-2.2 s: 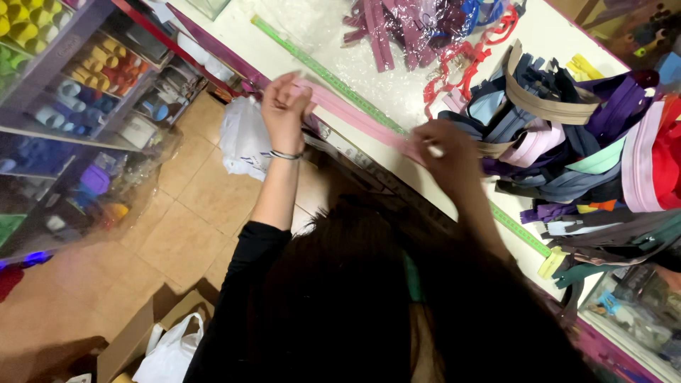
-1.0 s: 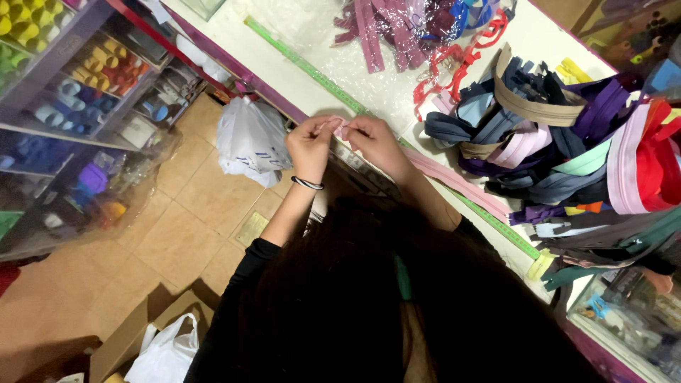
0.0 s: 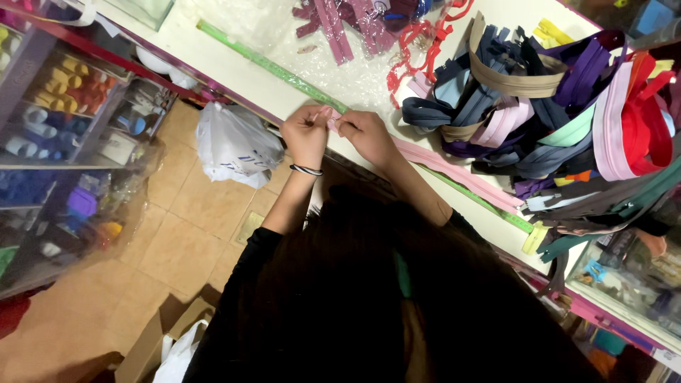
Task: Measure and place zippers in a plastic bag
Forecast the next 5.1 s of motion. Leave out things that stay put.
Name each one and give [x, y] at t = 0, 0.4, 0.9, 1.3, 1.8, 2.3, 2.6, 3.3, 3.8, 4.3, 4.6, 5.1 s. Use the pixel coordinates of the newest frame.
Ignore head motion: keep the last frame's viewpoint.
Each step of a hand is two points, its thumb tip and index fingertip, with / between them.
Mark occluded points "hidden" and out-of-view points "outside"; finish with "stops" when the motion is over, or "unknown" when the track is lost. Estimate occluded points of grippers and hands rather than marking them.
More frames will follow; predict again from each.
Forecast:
light pink zipper: [422, 156] [422, 156] [414, 151] [419, 160] [416, 154] [411, 146] [412, 143] [334, 119] [298, 90] stops
left hand: [329, 107]/[327, 108] [326, 108]/[324, 109] [321, 99]/[318, 98] [331, 98]/[325, 91] [315, 94]/[330, 100] [313, 101]/[325, 105] [318, 101]/[326, 105] [266, 76]/[277, 85] [203, 42]/[195, 32] [197, 30]/[180, 21] [214, 36]/[207, 33] [211, 35]/[203, 29]
right hand: [340, 123]/[337, 131] [338, 120]/[338, 130] [334, 113]/[331, 124] [331, 108]/[328, 119] [325, 118]/[323, 127] [327, 121]/[327, 129] [328, 123]/[328, 131] [338, 119]/[343, 133] [375, 152]/[368, 142] [381, 158]/[373, 148] [381, 157]/[376, 147] [387, 163]/[383, 154]

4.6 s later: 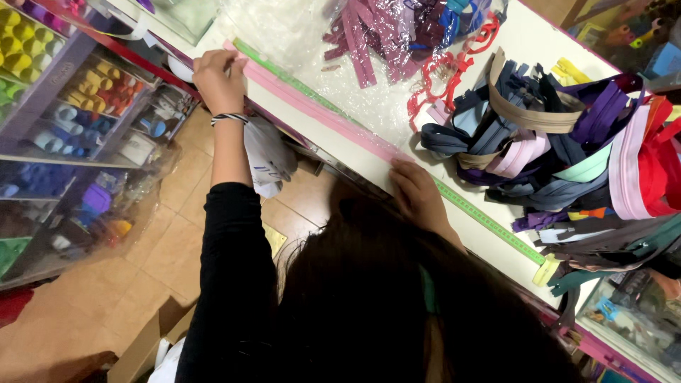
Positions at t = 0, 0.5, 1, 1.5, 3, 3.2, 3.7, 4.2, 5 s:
light pink zipper: [317, 112] [322, 110] [324, 107] [315, 102] [336, 128] [363, 119] [422, 29] outside outside
clear plastic bag of zippers: [383, 51] [383, 51] [383, 51] [383, 51] [383, 51] [427, 20] [416, 23] [415, 18] [405, 21]
left hand: [245, 58]/[238, 55] [241, 57]/[234, 51] [243, 53]/[235, 48] [266, 83]/[251, 62] [321, 129]/[328, 131] [343, 120]/[339, 134] [413, 34]/[405, 37] outside/[423, 14] [446, 32]/[442, 11]
right hand: [395, 183]/[390, 173] [399, 189]/[396, 180] [401, 196]/[396, 189] [377, 182]/[376, 168] [374, 149]/[377, 121] [371, 151]/[377, 117] [366, 153]/[368, 125] [376, 156]/[370, 146] [386, 145]/[385, 129]

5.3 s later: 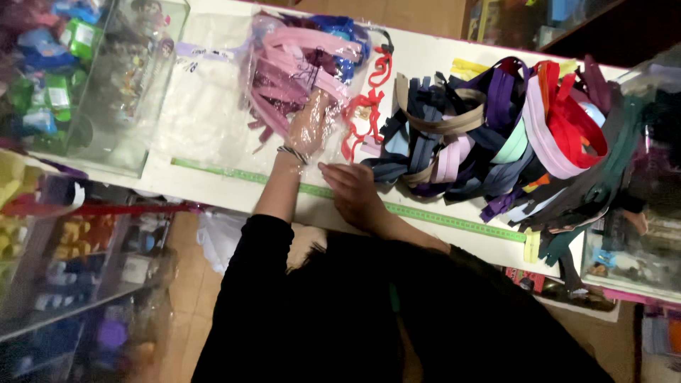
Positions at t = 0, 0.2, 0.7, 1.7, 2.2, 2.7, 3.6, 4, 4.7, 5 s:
clear plastic bag of zippers: [303, 90] [301, 96] [291, 127] stops
left hand: [320, 105]/[324, 90] [318, 153]/[319, 130] [331, 218]/[330, 210] [328, 213]/[320, 202] [329, 212]/[321, 202] [330, 211]/[323, 201] [324, 209]/[319, 198] [331, 208]/[317, 191] [334, 212]/[320, 193] [335, 214]/[321, 197]
right hand: [333, 194]/[320, 177] [332, 194]/[319, 178] [332, 182]/[325, 181] [299, 178]/[288, 169] [300, 176]/[289, 167] [301, 175]/[291, 166] [305, 174]/[294, 167] stops

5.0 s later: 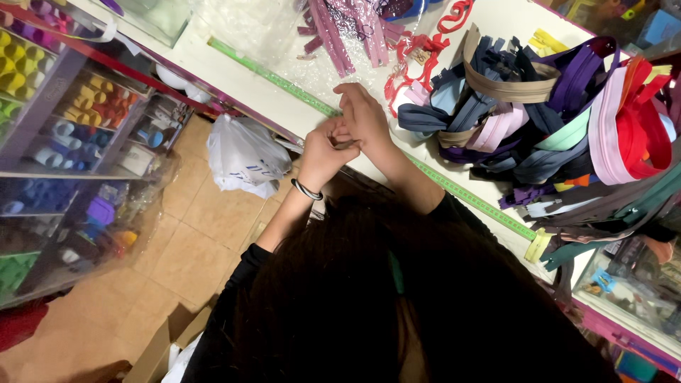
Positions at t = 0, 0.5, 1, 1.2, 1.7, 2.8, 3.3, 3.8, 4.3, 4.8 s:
left hand: [363, 146]/[353, 126] [351, 129]/[341, 117] [352, 131]/[344, 125] [353, 133]/[344, 126] [354, 137]/[346, 129] [344, 117]/[347, 120] [319, 102]/[327, 127] [338, 106]/[343, 110] [362, 111]/[356, 103] [365, 109]/[360, 102]
right hand: [348, 102]/[337, 92] [343, 104]/[339, 94] [353, 131]/[346, 128] [353, 133]/[346, 130] [352, 139]/[345, 135] [371, 102]/[368, 99] [378, 105]/[375, 104] [387, 105]/[381, 106] [375, 125]/[371, 108] [372, 127]/[369, 110]

